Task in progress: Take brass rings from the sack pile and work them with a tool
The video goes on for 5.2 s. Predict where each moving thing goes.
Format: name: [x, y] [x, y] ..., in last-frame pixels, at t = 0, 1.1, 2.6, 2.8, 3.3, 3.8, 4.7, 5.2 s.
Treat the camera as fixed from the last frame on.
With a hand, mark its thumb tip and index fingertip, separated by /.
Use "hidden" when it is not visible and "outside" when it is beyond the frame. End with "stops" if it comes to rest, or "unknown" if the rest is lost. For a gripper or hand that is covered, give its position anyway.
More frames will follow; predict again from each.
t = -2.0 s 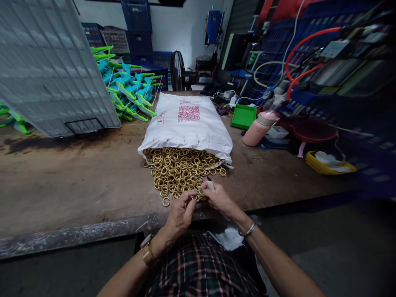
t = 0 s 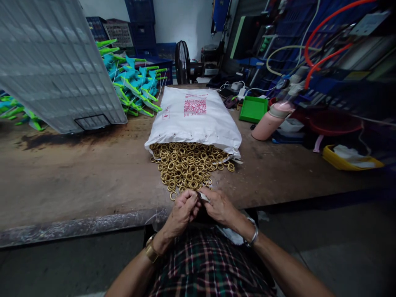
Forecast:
small trimming knife with pale handle: [204, 197] [201, 199] [233, 167] [232, 170] [219, 179] [212, 180] [207, 187] [206, 195]
handful of brass rings: [197, 197] [194, 198] [191, 209] [192, 209] [190, 204] [198, 191] [197, 193] [197, 196]
left hand: [197, 194]/[198, 202] [196, 198]/[194, 206] [196, 196]/[199, 193] [195, 195]/[197, 197] [196, 191]/[196, 192] [196, 189]/[197, 187] [199, 193]/[197, 196] [197, 193]/[195, 198]
right hand: [206, 200]/[200, 203] [207, 204]/[199, 205] [230, 168]/[231, 167] [230, 171]/[231, 169] [210, 182]/[207, 178] [201, 187]/[199, 186] [197, 187]/[202, 195] [204, 194]/[202, 200]

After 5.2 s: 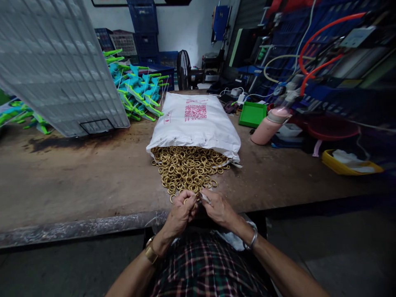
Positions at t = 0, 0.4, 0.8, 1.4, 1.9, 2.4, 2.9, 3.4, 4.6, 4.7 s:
small trimming knife with pale handle: [205, 198] [202, 200] [223, 181] [218, 181] [221, 182] [205, 197] [206, 194] [206, 192] [210, 188] [221, 180]
handful of brass rings: [197, 199] [195, 200] [189, 238] hidden hidden hidden hidden hidden hidden hidden
handful of brass rings: hidden hidden hidden hidden hidden [197, 197] [197, 198] [196, 198] [201, 209] [202, 209]
left hand: [196, 195]/[195, 201] [196, 197]/[193, 203] [196, 229]/[192, 235] [188, 224]/[186, 223] [192, 230]/[193, 231] [198, 197]/[198, 201] [198, 200]/[200, 203] [196, 197]/[196, 203] [200, 206]/[199, 215] [199, 206]/[201, 215]
right hand: [203, 197]/[201, 203] [206, 204]/[198, 201] [221, 183]/[218, 182] [215, 182]/[215, 180] [218, 183]/[216, 182] [197, 196]/[198, 200] [198, 192]/[201, 205] [197, 192]/[199, 199] [214, 193]/[208, 190] [219, 183]/[214, 183]

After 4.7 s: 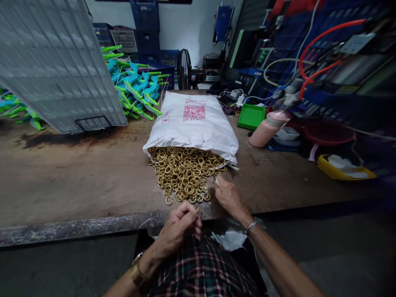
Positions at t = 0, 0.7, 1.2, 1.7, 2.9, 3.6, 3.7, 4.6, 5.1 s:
small trimming knife with pale handle: [217, 182] [210, 176] [215, 184] [206, 191] [199, 201] [207, 183] [207, 182] [218, 179] [214, 180]
handful of brass rings: [197, 212] [183, 217] [200, 195] [194, 197] [192, 202] [181, 214] [180, 214] [204, 187] [203, 187]
left hand: [194, 210]/[195, 218] [186, 201]/[186, 209] [201, 200]/[203, 193] [197, 198]/[197, 203] [192, 198]/[192, 206] [187, 198]/[189, 197] [186, 198]/[189, 198] [202, 192]/[206, 189] [202, 189]/[210, 186]
right hand: [215, 185]/[211, 185] [211, 179]/[210, 178] [207, 188]/[205, 186] [195, 193]/[197, 198] [201, 206]/[193, 203] [207, 184]/[206, 184] [208, 184]/[206, 183] [209, 185]/[210, 183] [205, 186]/[206, 182]

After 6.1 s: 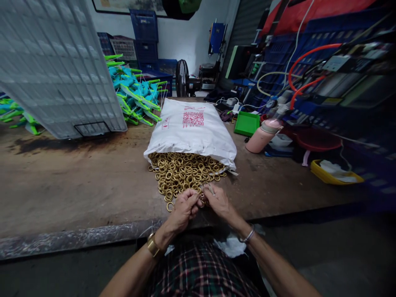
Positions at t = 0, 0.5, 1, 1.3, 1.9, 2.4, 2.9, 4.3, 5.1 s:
small trimming knife with pale handle: [212, 190] [202, 198] [215, 185] [210, 183] [212, 189] [210, 192] [207, 192] [212, 198] [224, 182]
handful of brass rings: [200, 199] [197, 199] [191, 213] [187, 213] [199, 196] [199, 196] [199, 199] [181, 218] [193, 211]
left hand: [200, 193]/[198, 199] [198, 193]/[197, 199] [198, 196]/[202, 206] [193, 198]/[195, 197] [200, 195]/[199, 193] [200, 195]/[201, 200] [201, 197]/[200, 209] [187, 202]/[187, 206] [197, 199]/[196, 206]
right hand: [204, 190]/[206, 197] [205, 202]/[199, 202] [213, 185]/[213, 187] [210, 184]/[209, 183] [204, 193]/[206, 194] [200, 188]/[202, 196] [201, 193]/[204, 200] [209, 199]/[209, 201] [218, 183]/[216, 185]

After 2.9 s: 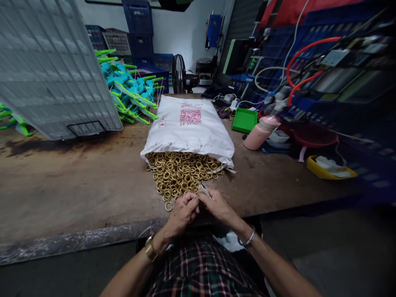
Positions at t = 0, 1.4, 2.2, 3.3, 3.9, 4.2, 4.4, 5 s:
small trimming knife with pale handle: [205, 191] [210, 197] [222, 181] [210, 186] [205, 190] [208, 191] [201, 196] [207, 192]
handful of brass rings: [197, 199] [179, 218] [191, 211] [200, 195] [198, 195] stops
left hand: [199, 197]/[198, 209] [185, 203]/[186, 207] [195, 199]/[194, 206] [198, 193]/[200, 197] [200, 196]/[200, 202] stops
right hand: [199, 193]/[202, 200] [207, 198]/[208, 200] [216, 182]/[214, 184] [201, 188]/[203, 192] [199, 189]/[202, 196] [202, 190]/[202, 197] [203, 200]/[199, 202] [209, 194]/[203, 194]

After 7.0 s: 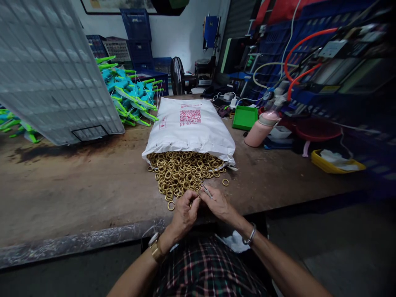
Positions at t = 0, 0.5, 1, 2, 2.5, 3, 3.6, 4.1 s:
small trimming knife with pale handle: [206, 191] [208, 190] [201, 199] [229, 181] [228, 183] [215, 196] [212, 196] [206, 205]
handful of brass rings: [198, 196] [199, 202] [195, 200] [192, 212] [201, 218] [204, 204] stops
left hand: [199, 198]/[201, 201] [199, 197]/[199, 203] [197, 195]/[196, 199] [195, 197]/[195, 200] [208, 204]/[206, 210] [205, 201]/[205, 205] [207, 202]/[204, 208] [202, 200]/[201, 206]
right hand: [199, 191]/[203, 198] [200, 190]/[202, 198] [205, 203]/[200, 203] [226, 182]/[226, 178] [225, 186]/[225, 187] [206, 198]/[207, 200] [205, 196]/[207, 203] [208, 209]/[204, 211]

